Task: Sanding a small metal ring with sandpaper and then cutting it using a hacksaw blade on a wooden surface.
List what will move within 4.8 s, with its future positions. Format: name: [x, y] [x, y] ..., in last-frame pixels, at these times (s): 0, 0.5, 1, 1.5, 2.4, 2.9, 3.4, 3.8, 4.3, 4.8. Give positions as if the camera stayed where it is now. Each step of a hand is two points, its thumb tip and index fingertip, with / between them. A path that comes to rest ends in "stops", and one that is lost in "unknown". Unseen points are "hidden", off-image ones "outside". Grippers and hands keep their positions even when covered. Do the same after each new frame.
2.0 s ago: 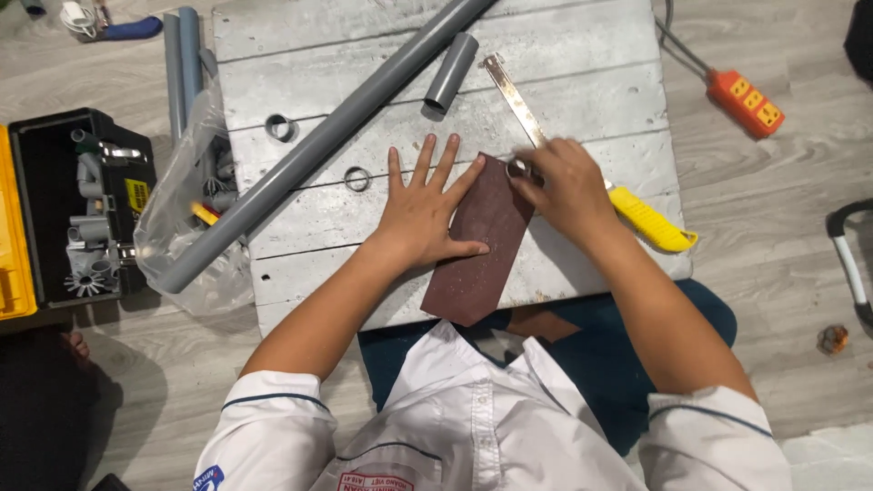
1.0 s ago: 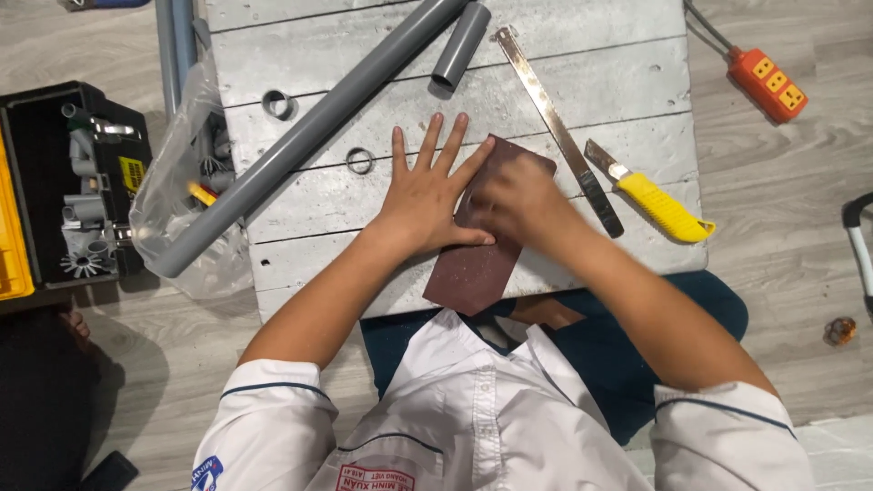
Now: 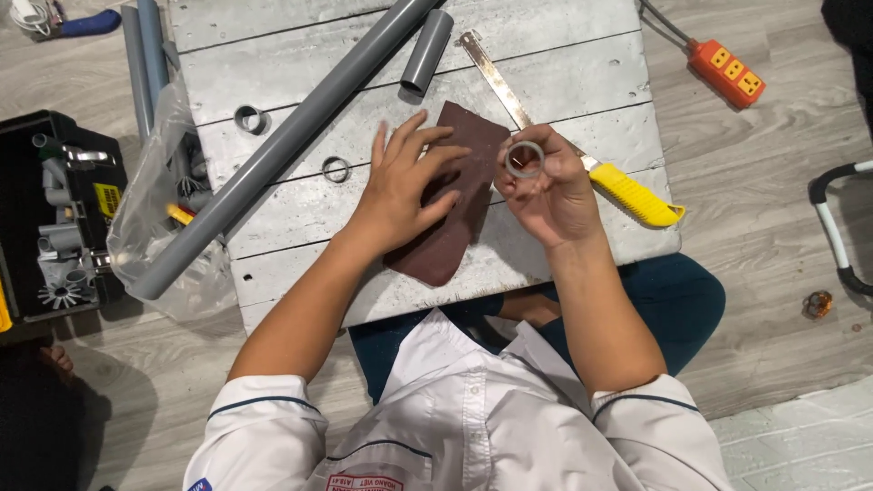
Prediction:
small gray ring: [524, 160] [472, 179] [422, 141] [411, 125] [420, 127] [429, 133] [408, 114] [389, 174] [463, 201] [466, 171]
maroon sandpaper sheet: [450, 195] [453, 199] [451, 184] [453, 178] [477, 140] [430, 153] [474, 146] [445, 187] [459, 168] [480, 186]
left hand: [456, 195]/[467, 153] [477, 194]/[475, 157] [424, 164]/[423, 118] [418, 149]/[406, 103] [426, 149]/[416, 103] [426, 148]/[426, 117] [412, 133]/[405, 97] [381, 189]/[378, 165] [463, 216]/[459, 208] [466, 165]/[465, 160]
right hand: [547, 162]/[521, 137] [468, 187]/[477, 153] [441, 278]/[430, 221] [446, 274]/[444, 238] [502, 73]/[501, 57] [444, 143]/[427, 101] [461, 170]/[436, 148] [452, 225]/[443, 215] [468, 195]/[472, 191] [510, 156]/[510, 178]

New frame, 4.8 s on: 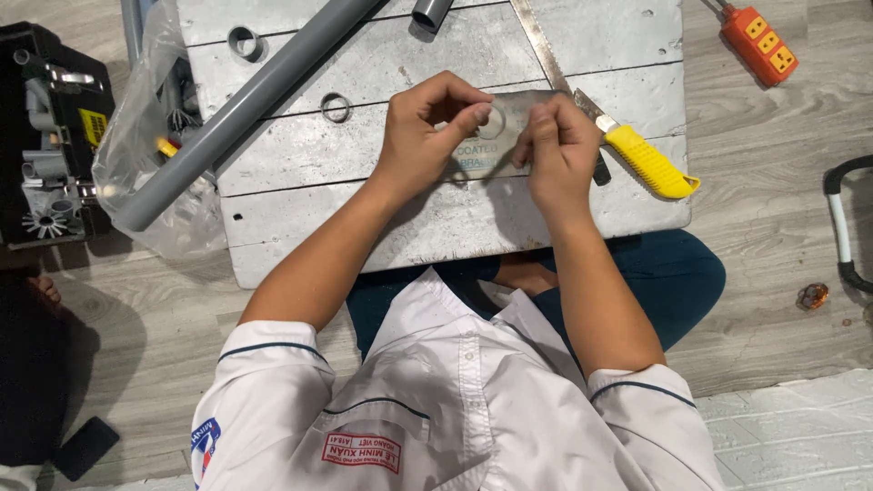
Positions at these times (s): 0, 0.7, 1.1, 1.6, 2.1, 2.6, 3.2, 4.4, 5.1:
small gray ring: [488, 121] [505, 110] [504, 118] [492, 133] [486, 133] [461, 121] [486, 118] [482, 139] [480, 140]
maroon sandpaper sheet: [502, 139] [518, 116] [505, 129] [510, 139] [511, 138] [492, 115] stops
yellow utility knife: [640, 151] [640, 151] [640, 151] [641, 136] [668, 169] [662, 118] [654, 107] [629, 18] [610, 17]
left hand: [489, 115]/[488, 108] [499, 136]/[504, 94] [506, 140]/[509, 102] [498, 155]/[501, 123] [485, 153]/[492, 119] [462, 138]/[462, 104] [480, 150]/[487, 104] [472, 163]/[486, 122] [476, 158]/[480, 124]
right hand: [537, 109]/[533, 135] [522, 109]/[507, 117] [524, 112]/[516, 139] [639, 135]/[661, 123] [678, 174]/[669, 151] [668, 115]/[677, 113] [510, 139]/[549, 79] [606, 0]/outside [599, 26]/[612, 13]

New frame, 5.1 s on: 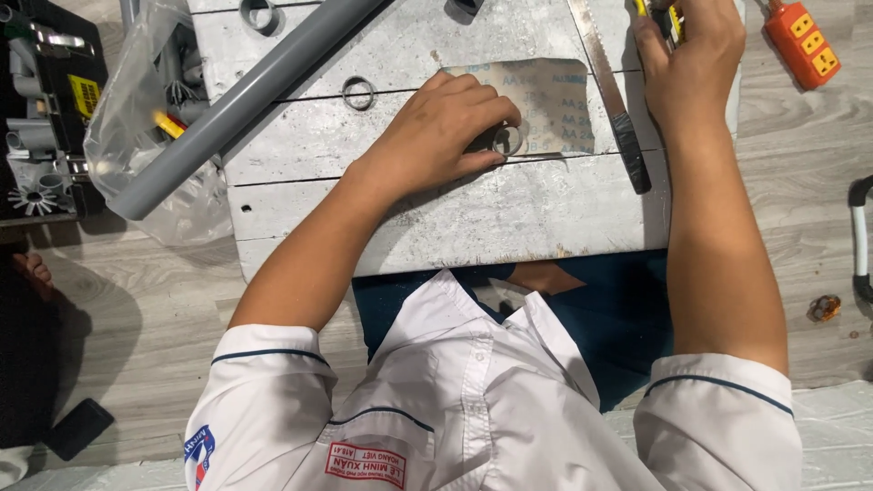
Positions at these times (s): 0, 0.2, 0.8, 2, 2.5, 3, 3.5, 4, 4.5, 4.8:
small gray ring: [506, 139] [506, 140] [495, 91] outside [430, 48] [467, 95] [498, 135] stops
maroon sandpaper sheet: [524, 106] [522, 106] [518, 121] outside outside outside outside stops
yellow utility knife: [659, 14] [658, 16] [667, 63] stops
hacksaw blade with black grip: [608, 87] [608, 87] [608, 87] [608, 87] [608, 87] [608, 87] [608, 87] [627, 89] [581, 212] [568, 207]
left hand: [499, 158]/[508, 122] [497, 158]/[508, 124] [504, 105]/[489, 73] [387, 31]/[345, 11] unknown
right hand: [642, 20]/[660, 9] [642, 18]/[661, 21] [570, 100]/[578, 79] outside [625, 97]/[628, 87] [617, 125]/[631, 111] [603, 129]/[622, 105] [634, 133]/[639, 129] [621, 279]/[624, 272] [613, 276]/[615, 272]

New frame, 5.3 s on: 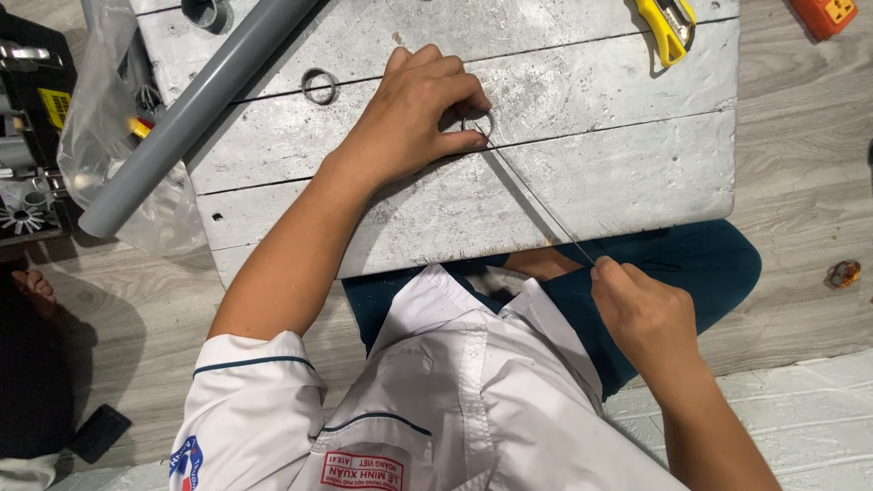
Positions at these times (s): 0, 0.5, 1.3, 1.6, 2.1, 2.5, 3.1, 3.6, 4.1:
hacksaw blade with black grip: [547, 214] [541, 212] [545, 216] [544, 213] [541, 211] [531, 213] [529, 216] [534, 214] [537, 217]
right hand: [602, 271]/[603, 265] [591, 275]/[593, 267] [592, 277]/[595, 269] [586, 279]/[590, 273] [585, 281]/[588, 277] [577, 283]/[584, 283] [570, 287]/[576, 285] [573, 289]/[579, 288] [579, 291]/[583, 287]

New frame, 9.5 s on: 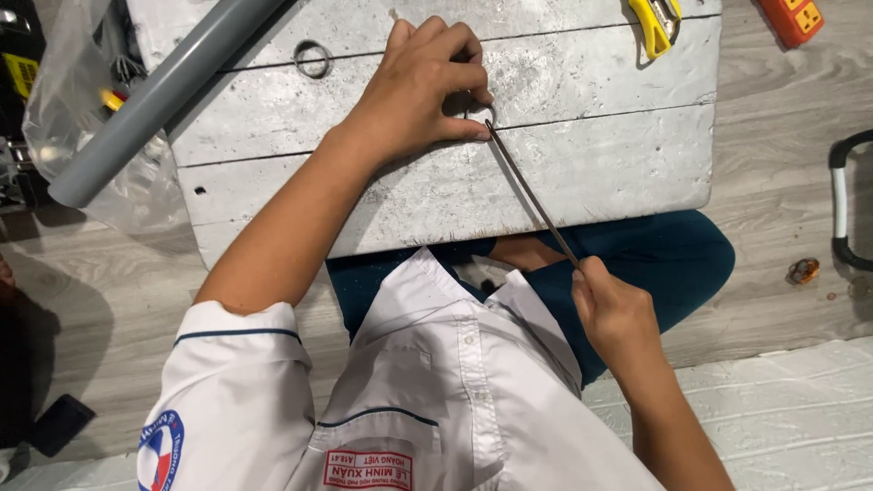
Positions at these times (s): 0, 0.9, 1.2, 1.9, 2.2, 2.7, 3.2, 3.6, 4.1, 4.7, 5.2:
small gray ring: [480, 116] [475, 113] [476, 110] [476, 112] [471, 106] [470, 96] [464, 98] [470, 101] [465, 77] [462, 100] [469, 102]
hacksaw blade with black grip: [540, 210] [536, 197] [531, 199] [534, 187] [538, 193] [535, 185] [535, 179] [525, 172] [524, 149] [538, 179] [542, 184]
left hand: [483, 139]/[478, 107] [474, 137]/[483, 98] [468, 139]/[480, 103] [470, 135]/[481, 98] [470, 136]/[483, 95] [473, 133]/[488, 86] [481, 146]/[495, 100] [472, 134]/[488, 91] [465, 105]/[473, 55] [455, 119]/[467, 87] [460, 121]/[471, 92]
right hand: [577, 277]/[583, 276] [575, 266]/[584, 266] [572, 272]/[579, 270] [577, 263]/[584, 266] [580, 265]/[584, 266] [577, 268]/[580, 266] [579, 263]/[580, 260] [563, 255]/[569, 255] [568, 257]/[572, 247] [592, 255]/[595, 257] [597, 249]/[593, 254]

